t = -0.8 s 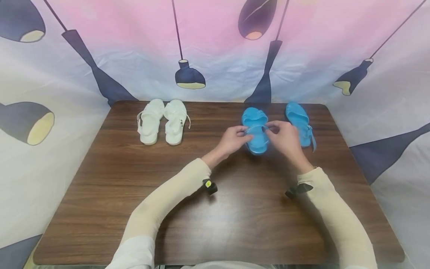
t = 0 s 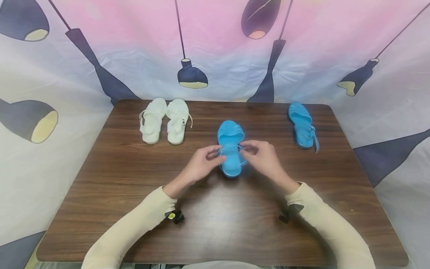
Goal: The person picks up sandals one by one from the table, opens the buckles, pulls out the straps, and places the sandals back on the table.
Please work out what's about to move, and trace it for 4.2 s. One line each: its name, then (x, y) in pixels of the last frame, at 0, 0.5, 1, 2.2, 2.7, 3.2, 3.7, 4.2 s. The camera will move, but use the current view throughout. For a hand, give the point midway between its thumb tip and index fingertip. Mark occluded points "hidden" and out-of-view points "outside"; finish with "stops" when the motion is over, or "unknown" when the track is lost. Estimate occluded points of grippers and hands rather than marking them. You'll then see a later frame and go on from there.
blue sandal: (231, 149) (229, 161) stops
left hand: (219, 152) (215, 168) (209, 171) (210, 180) (209, 179) (207, 179) (209, 177) (209, 176)
right hand: (235, 149) (231, 163) (224, 160) (212, 174) stops

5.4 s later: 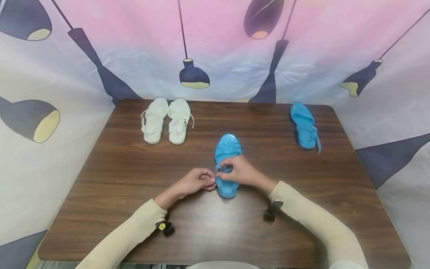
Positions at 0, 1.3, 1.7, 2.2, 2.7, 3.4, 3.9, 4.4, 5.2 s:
left hand: (209, 182) (208, 173) (210, 169) (204, 170) (210, 173) (218, 174) (215, 173) stops
right hand: (213, 175) (211, 176) (212, 175) (211, 175) (218, 166) (219, 170) (220, 171) (228, 164) (219, 171)

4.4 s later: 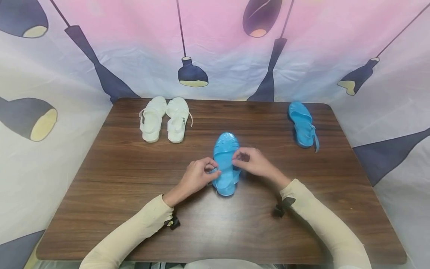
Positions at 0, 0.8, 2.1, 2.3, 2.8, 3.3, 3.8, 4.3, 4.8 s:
blue sandal: (226, 164) (227, 164) (226, 164) (226, 165) (226, 165) (226, 164) (226, 164) (226, 164) (231, 156)
left hand: (214, 171) (213, 171) (213, 170) (212, 169) (212, 170) (211, 169) (213, 171) (214, 172) (218, 162)
right hand: (227, 162) (218, 169) (229, 156) (221, 149) (208, 155) (228, 155) (228, 170) (229, 169) (234, 162)

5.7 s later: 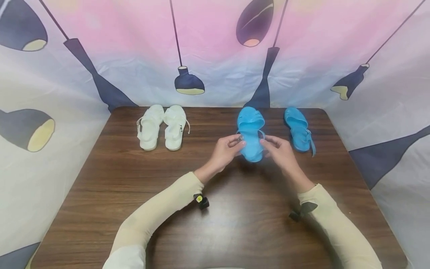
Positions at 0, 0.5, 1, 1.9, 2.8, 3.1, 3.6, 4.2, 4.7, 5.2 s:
blue sandal: (251, 134) (265, 127) (275, 124) (277, 123) (275, 125) stops
blue sandal: (298, 130) (298, 130) (298, 130) (298, 129) (298, 129) (299, 129) (303, 124) (282, 117) (258, 123) (237, 133)
left hand: (240, 139) (255, 131) (264, 128) (266, 129) (267, 130) (265, 126) (272, 124) (278, 117) (254, 131) (232, 142)
right hand: (258, 138) (275, 127) (302, 120) (302, 129) (305, 132) (308, 131) (312, 126) (294, 120) (264, 125) (242, 138)

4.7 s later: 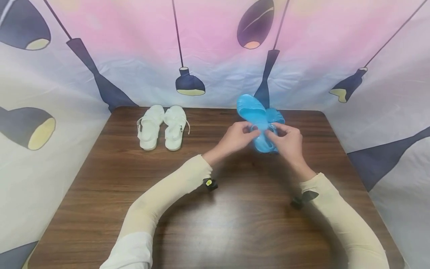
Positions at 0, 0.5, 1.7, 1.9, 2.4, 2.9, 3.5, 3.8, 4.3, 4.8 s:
blue sandal: (258, 123) (238, 134) (222, 167) stops
left hand: (253, 132) (232, 142) (213, 171) (212, 171) (216, 167) (226, 172) (224, 177) stops
right hand: (264, 127) (242, 139) (224, 173) (223, 174) (226, 173) (228, 179) stops

